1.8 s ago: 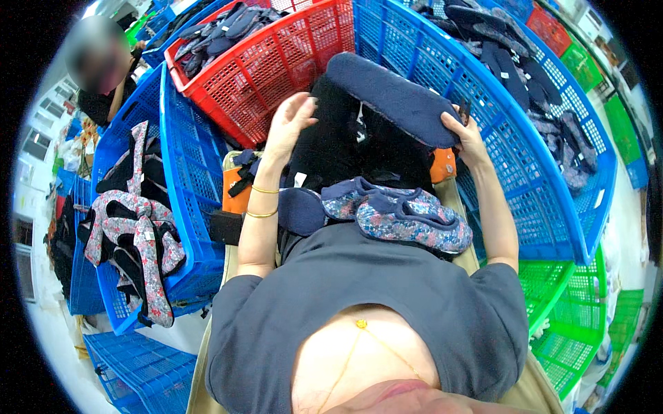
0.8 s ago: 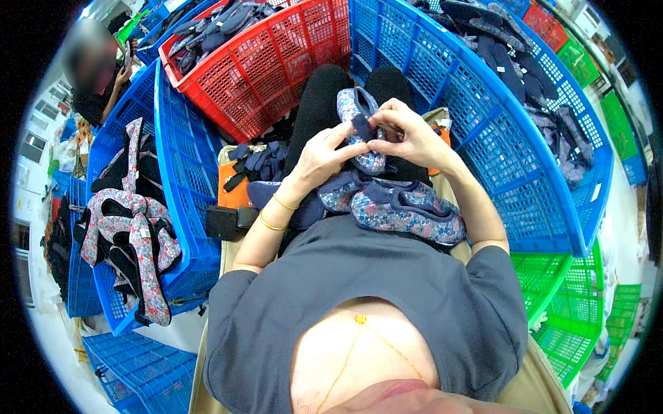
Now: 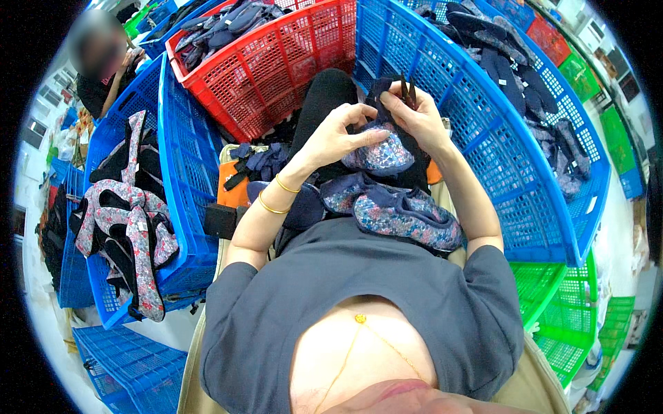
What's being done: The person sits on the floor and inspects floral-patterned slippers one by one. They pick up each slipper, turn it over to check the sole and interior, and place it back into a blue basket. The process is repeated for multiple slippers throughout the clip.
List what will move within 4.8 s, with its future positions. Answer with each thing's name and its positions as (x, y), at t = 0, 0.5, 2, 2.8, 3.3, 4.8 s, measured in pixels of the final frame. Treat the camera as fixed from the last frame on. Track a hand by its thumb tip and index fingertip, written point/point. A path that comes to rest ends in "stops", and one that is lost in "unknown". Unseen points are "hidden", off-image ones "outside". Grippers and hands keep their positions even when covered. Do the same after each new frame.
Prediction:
floral slipper with navy sole: (380, 140) (377, 143) (372, 135) (400, 71) (330, 88) (329, 89)
black thread snips: (408, 93) (410, 99) (428, 133) (412, 99) (398, 74) (406, 52)
navy fabric strap: (375, 112) (375, 114) (351, 107) hidden hidden hidden
left hand: (380, 140)/(372, 117) (378, 134)/(379, 126) (367, 104)/(364, 99) (362, 94)/(343, 63) (325, 73)/(346, 73) (324, 93)/(350, 88)
right hand: (385, 96)/(384, 96) (390, 102)/(387, 101) (417, 137)/(412, 149) (393, 105)/(422, 69) (402, 86)/(404, 70) (405, 56)/(400, 54)

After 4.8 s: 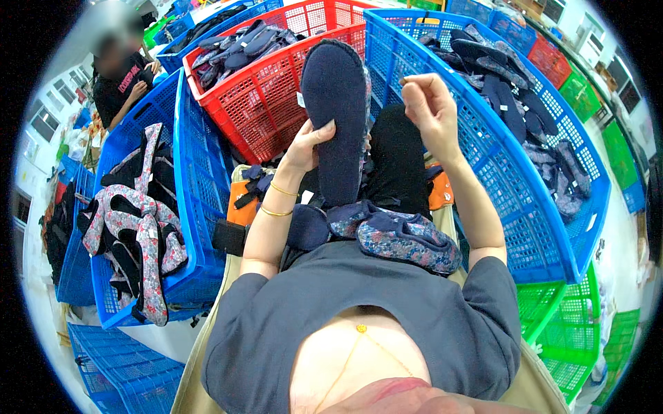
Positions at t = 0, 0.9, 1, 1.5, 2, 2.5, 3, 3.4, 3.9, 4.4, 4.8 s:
floral slipper with navy sole: (337, 119) (345, 126) (357, 129) hidden hidden hidden hidden hidden hidden hidden hidden
floral slipper with navy sole: (408, 243) (408, 243) (408, 243) (407, 243) (413, 212) (391, 177) (393, 178) (383, 181) (389, 180) (367, 179) (364, 187)
black thread snips: (406, 85) (402, 77) hidden hidden hidden (384, 131) (396, 143) (404, 151) (428, 165) (405, 157) (405, 181)
navy fabric strap: hidden hidden hidden hidden (408, 185) hidden hidden hidden hidden hidden (383, 186)
left hand: (332, 122)/(356, 118) (337, 121)/(361, 120) (357, 122)/(368, 122) (311, 35)/(308, 22) (375, 202)/(392, 176) (370, 182)/(375, 166) (371, 190)/(379, 171) (367, 184)/(370, 170) (374, 190)/(386, 175) (368, 191)/(369, 154) (366, 203)/(370, 183)
right hand: (406, 89)/(401, 87) (390, 76)/(391, 69) (394, 74)/(396, 76) (425, 237)/(411, 213) (427, 209)/(424, 197) (370, 145)/(368, 143) (425, 196)/(422, 195) (389, 158)/(380, 160) (415, 173)/(405, 168) (385, 166)/(382, 162) (388, 188)/(386, 184)

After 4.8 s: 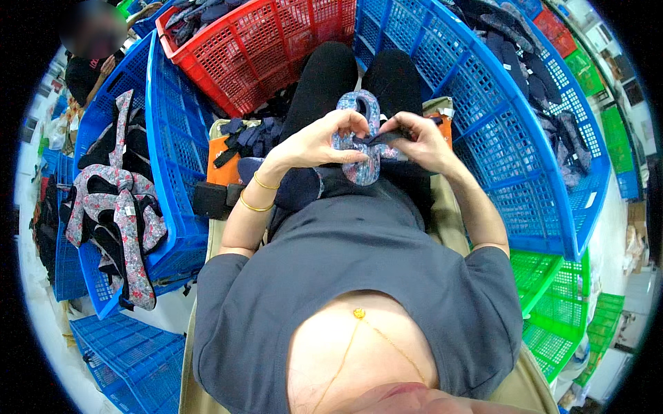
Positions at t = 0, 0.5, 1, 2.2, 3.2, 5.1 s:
black thread snips: (406, 132) (406, 117) (380, 129) (399, 129) (403, 120) (385, 126)
navy fabric strap: (381, 138) (351, 135) (355, 110) (300, 100) hidden hidden
left hand: (362, 156)/(367, 134) (348, 132)/(360, 125) (354, 128)/(360, 118) (312, 104)/(305, 88) (357, 157)/(354, 151) (342, 122)/(344, 125)
right hand: (387, 140)/(385, 135) (403, 131)/(402, 109) (377, 145)/(382, 122) (393, 144)/(401, 126) (393, 133)/(399, 111) (379, 132)/(384, 129)

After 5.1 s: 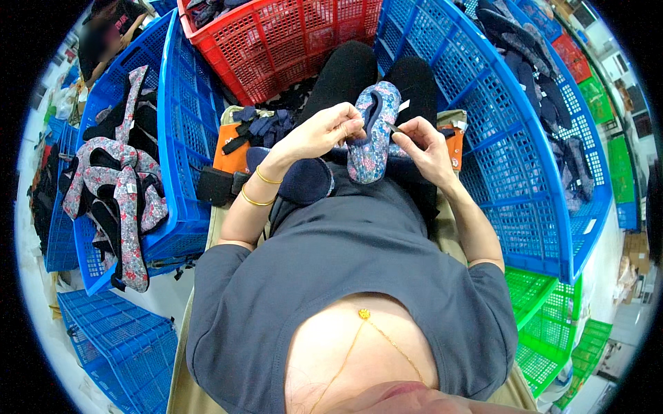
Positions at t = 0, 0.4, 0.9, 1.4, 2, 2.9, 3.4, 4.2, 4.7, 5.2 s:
floral slipper with navy sole: (373, 132) (371, 131) (405, 74) (367, 83) (361, 88) (363, 87) (369, 63) (383, 79) (383, 80) (377, 82)
black thread snips: (401, 132) (406, 126) (446, 85) (478, 86) (512, 91) (408, 67) (457, 59) (448, 84) (450, 83) (436, 71)
left hand: (360, 123)/(360, 126) (365, 143)/(363, 125) (354, 93)/(367, 81) (365, 79)/(370, 70) (359, 79)/(366, 72) (356, 90)/(366, 73) (356, 82)/(357, 59) (353, 101)/(357, 73) (353, 105)/(357, 76) (354, 103)/(355, 85)
right hand: (394, 137)/(399, 135) (399, 138)/(407, 125) (433, 77)/(423, 87) (406, 87)/(416, 72) (490, 80)/(489, 81) (405, 77)/(410, 69) (458, 64)/(452, 60) (444, 99)/(448, 86) (449, 94)/(453, 87) (435, 84)/(438, 77)

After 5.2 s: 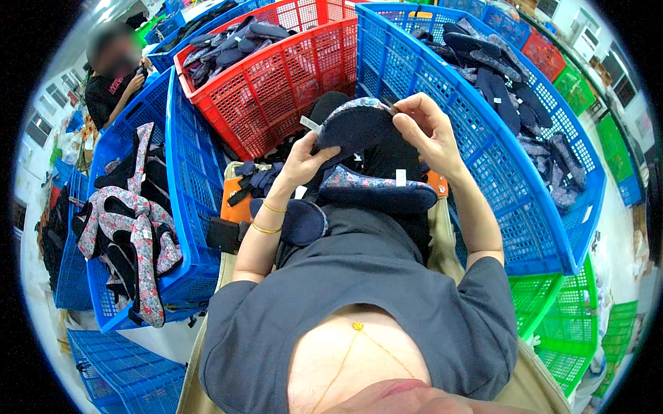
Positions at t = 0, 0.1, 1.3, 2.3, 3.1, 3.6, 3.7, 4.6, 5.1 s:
floral slipper with navy sole: (377, 189) (377, 189) (387, 125) (345, 195) (344, 194) (348, 207) (349, 209) (351, 213) (356, 210)
black thread snips: (395, 110) (391, 110) (451, 144) (375, 182) (376, 170) (372, 182) (371, 184) (369, 189) (402, 181)
navy fabric strap: hidden hidden hidden (343, 161) (343, 160) (357, 172) (357, 174) (351, 172) hidden
left hand: (336, 150)/(335, 133) (337, 151)/(336, 135) (317, 111)/(326, 102) (349, 187)/(357, 175) (344, 161)/(352, 160) (355, 173)/(363, 172) (357, 176)/(364, 175) (351, 172)/(364, 166) (368, 210)/(366, 196)
right hand: (395, 122)/(398, 114) (394, 121)/(398, 115) (426, 155)/(433, 144) (369, 195)/(361, 172) (367, 183)/(373, 165) (359, 195)/(370, 178) (360, 197)/(371, 181) (374, 196)/(378, 182) (394, 187)/(400, 198)

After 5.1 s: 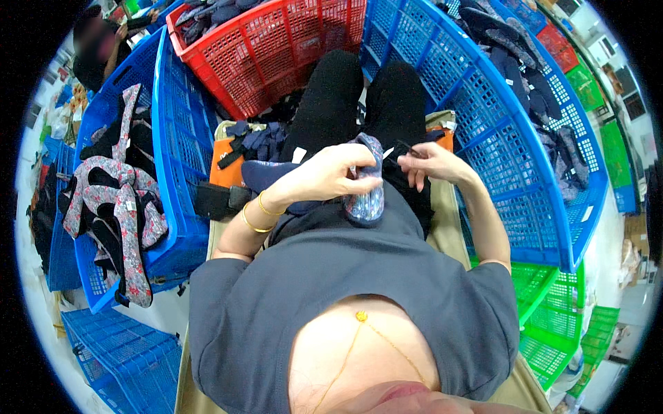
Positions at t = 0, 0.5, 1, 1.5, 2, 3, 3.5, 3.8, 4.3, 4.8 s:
floral slipper with navy sole: (364, 180) (403, 92) (357, 82) (374, 95) (335, 107) (359, 125) (362, 129) (359, 126) (362, 131) (357, 80)
black thread snips: (410, 151) (415, 133) (421, 112) (414, 84) (468, 99) (431, 95) (471, 95) (420, 92) (417, 93) hidden
left hand: (375, 181)/(373, 164) (383, 175)/(383, 157) (351, 83)/(358, 70) (376, 101)/(375, 86) (313, 76)/(350, 82) (349, 102)/(375, 111) (354, 105)/(377, 117) (348, 101)/(376, 115) (355, 106)/(379, 116) (362, 77)/(352, 55)
right hand: (401, 157)/(406, 168) (419, 110)/(383, 110) (385, 114)/(391, 91) (392, 77)/(401, 64) (461, 96)/(463, 83) (395, 99)/(407, 70) (451, 78)/(453, 79) (416, 101)/(420, 84) (408, 95)/(413, 85) (449, 91)/(445, 90)

